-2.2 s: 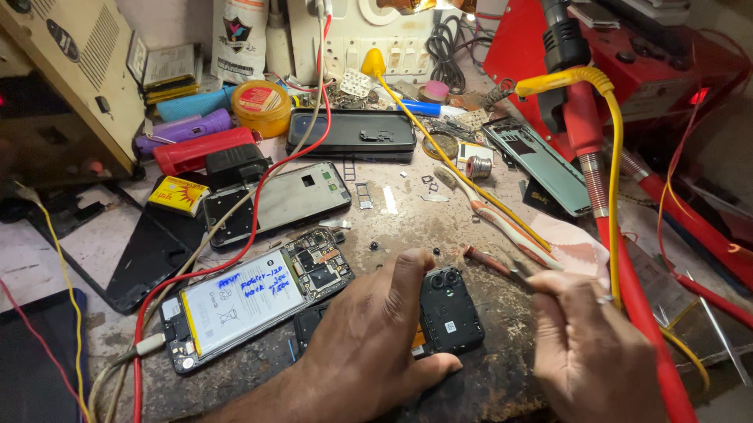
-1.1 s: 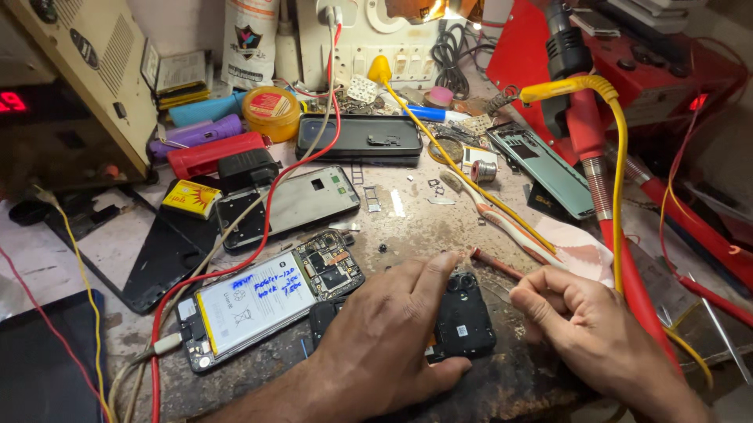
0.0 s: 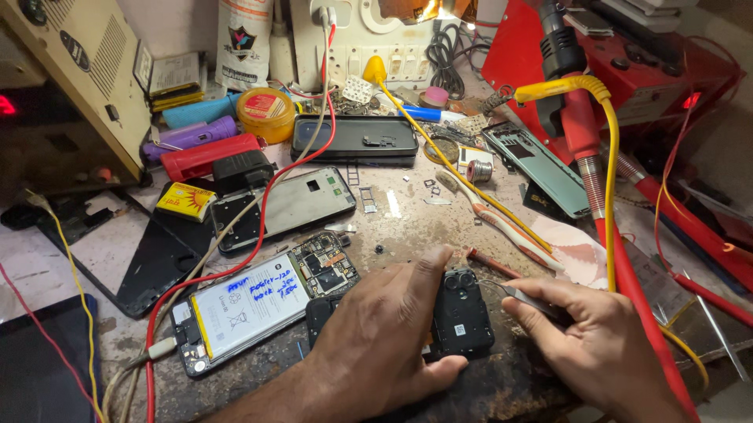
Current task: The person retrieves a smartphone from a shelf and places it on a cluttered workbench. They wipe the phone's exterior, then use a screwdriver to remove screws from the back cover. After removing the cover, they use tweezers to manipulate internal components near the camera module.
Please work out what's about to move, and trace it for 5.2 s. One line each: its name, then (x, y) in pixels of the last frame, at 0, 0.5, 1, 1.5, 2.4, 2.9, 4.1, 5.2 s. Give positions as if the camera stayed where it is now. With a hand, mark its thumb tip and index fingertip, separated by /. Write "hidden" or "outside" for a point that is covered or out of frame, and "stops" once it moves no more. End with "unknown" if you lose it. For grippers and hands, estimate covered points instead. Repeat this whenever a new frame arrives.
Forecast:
black motherboard cover with camera lenses: (462, 313) (484, 331) (536, 288) (513, 251) (508, 242) stops
metal tweezers: (535, 304) (532, 288) (574, 256) (547, 230) (567, 289) (528, 329) (525, 319) (523, 329)
left hand: (457, 367)/(439, 246) (455, 354)/(441, 263) (453, 359)/(423, 247) (450, 387)/(430, 305) (464, 375)/(424, 304) (456, 350)/(428, 296) (452, 338)/(426, 295) (458, 349)/(432, 299)
right hand: (511, 305)/(516, 285) (499, 293)/(492, 284) (546, 264)/(545, 253) (544, 236)/(545, 206) (553, 291)/(540, 261) (500, 325)/(504, 310) (505, 329)/(500, 310) (502, 341)/(500, 317)

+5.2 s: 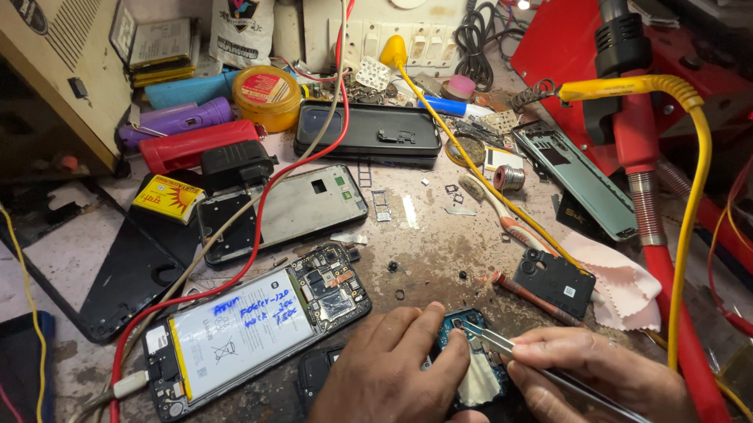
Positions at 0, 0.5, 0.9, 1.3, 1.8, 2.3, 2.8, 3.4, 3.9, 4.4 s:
metal tweezers: (553, 374) (583, 333) (543, 382) (540, 389) (582, 337) (543, 381) (525, 379) (490, 355) (475, 364) (488, 357)
left hand: (484, 404)/(451, 334) (495, 414)/(438, 350) outside/(437, 349) outside/(450, 332) outside/(449, 330) outside/(446, 331) (474, 387)/(450, 326) (443, 363)/(449, 330) (441, 368)/(448, 328) (438, 367)/(447, 331)
right hand: (526, 383)/(526, 357) (544, 357)/(538, 332) (517, 375)/(521, 360) (510, 384)/(511, 366) (539, 356)/(533, 340) (511, 372)/(514, 350) (500, 365)/(509, 355) (498, 391)/(497, 366) (491, 393)/(489, 369) (499, 394)/(501, 373)

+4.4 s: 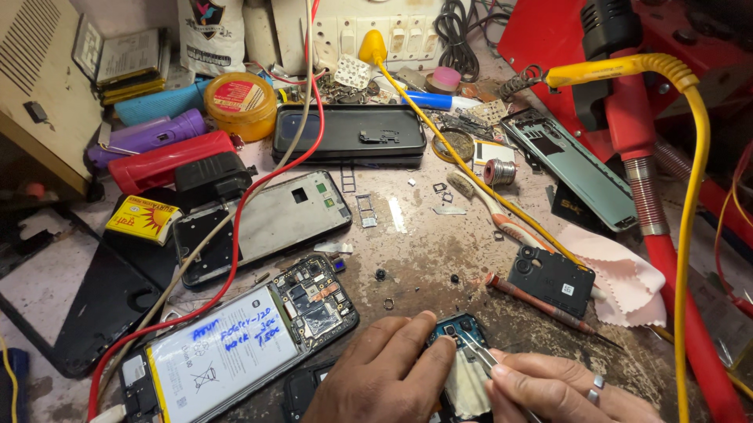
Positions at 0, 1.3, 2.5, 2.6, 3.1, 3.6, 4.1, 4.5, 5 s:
opened black Samsung smartphone: (449, 389) (449, 387) (451, 389) (452, 389) (450, 389) (440, 394) (434, 387) (398, 412) (414, 397)
metal tweezers: (487, 361) (482, 357) (482, 359) (525, 386) (533, 379) (559, 379) (583, 354) (532, 384) (493, 326)
left hand: (434, 376)/(442, 337) (434, 374)/(442, 335) (435, 375)/(443, 335) (435, 374)/(443, 335) (444, 373)/(442, 335) outside/(433, 332) outside/(423, 299) (428, 360)/(412, 344) (406, 333)/(420, 330)
right hand: (501, 399)/(500, 378) (499, 399)/(497, 371) (494, 390)/(496, 371) (497, 379)/(504, 359) (508, 384)/(509, 357) (513, 384)/(504, 350) (553, 362)/(548, 316) (576, 379)/(552, 323) (510, 355)/(499, 321)

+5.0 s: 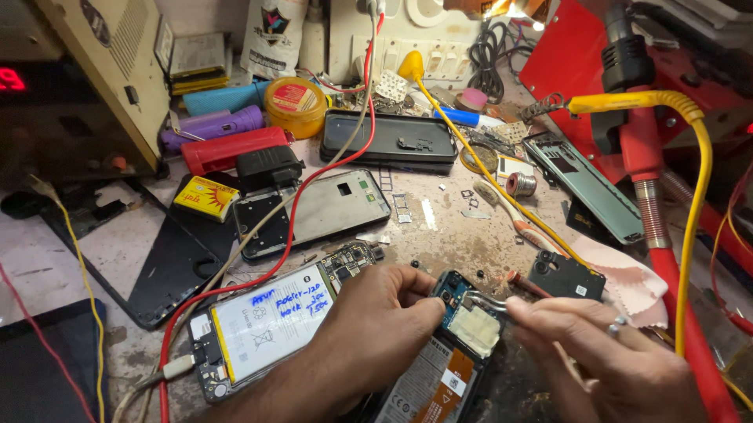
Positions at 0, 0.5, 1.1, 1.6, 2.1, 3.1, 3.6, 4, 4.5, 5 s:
opened black Samsung smartphone: (440, 367) (447, 367) (451, 370) (455, 376) (454, 378) (463, 368) (472, 362) (469, 362) (467, 367) (475, 370)
metal tweezers: (512, 310) (478, 317) (476, 317) (477, 317) (537, 315) (475, 325) (472, 325) (476, 323) (472, 322) (483, 311)
left hand: (436, 311)/(446, 311) (435, 308)/(432, 323) (442, 307)/(438, 304) (438, 312)/(440, 313) (435, 313)/(441, 316) (446, 312)/(444, 313) (452, 312)/(457, 305) (456, 312)/(460, 305) (456, 314)/(460, 310) (453, 307)/(456, 307)
right hand: (525, 337)/(518, 305) (499, 344)/(488, 311) (497, 354)/(488, 315) (500, 349)/(489, 321) (523, 327)/(506, 292) (484, 362)/(494, 328) (475, 368)/(488, 335) (477, 368)/(493, 332) (473, 365)/(487, 332) (509, 365)/(506, 333)

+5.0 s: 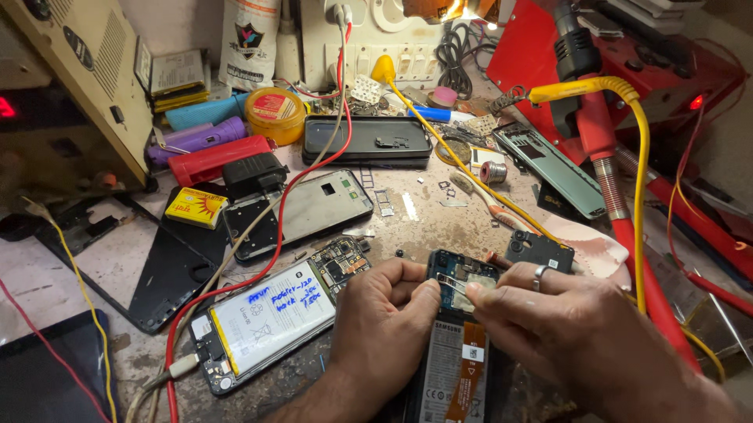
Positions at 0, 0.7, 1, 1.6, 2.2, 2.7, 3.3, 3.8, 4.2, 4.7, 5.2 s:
metal tweezers: (464, 288) (515, 266) (474, 298) (467, 300) (467, 292) (468, 298) (464, 297) (478, 282) (504, 274) (464, 297) (463, 294)
right hand: (489, 334)/(484, 305) (517, 292)/(481, 268) (488, 327)/(492, 298) (475, 323)/(482, 303) (508, 330)/(478, 289) (486, 329)/(483, 303) (482, 338)/(480, 311) (522, 311)/(478, 286) (532, 301)/(507, 272) (470, 320)/(478, 298) (476, 327)/(477, 296)

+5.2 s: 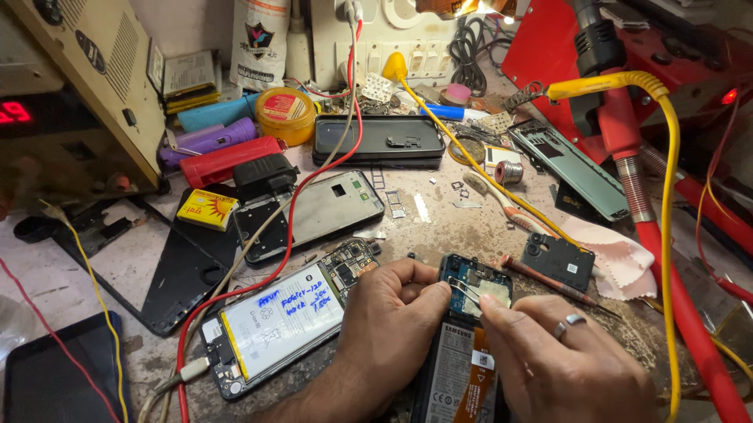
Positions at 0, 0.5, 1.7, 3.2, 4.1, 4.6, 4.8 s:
metal tweezers: (475, 296) (485, 279) (471, 298) (484, 288) (476, 292) (574, 231) (511, 275)
right hand: (488, 330)/(489, 298) (537, 305)/(487, 278) (479, 323)/(486, 297) (526, 325)/(490, 290) (508, 326)/(492, 298) (522, 303)/(493, 287) (524, 307)/(512, 278)

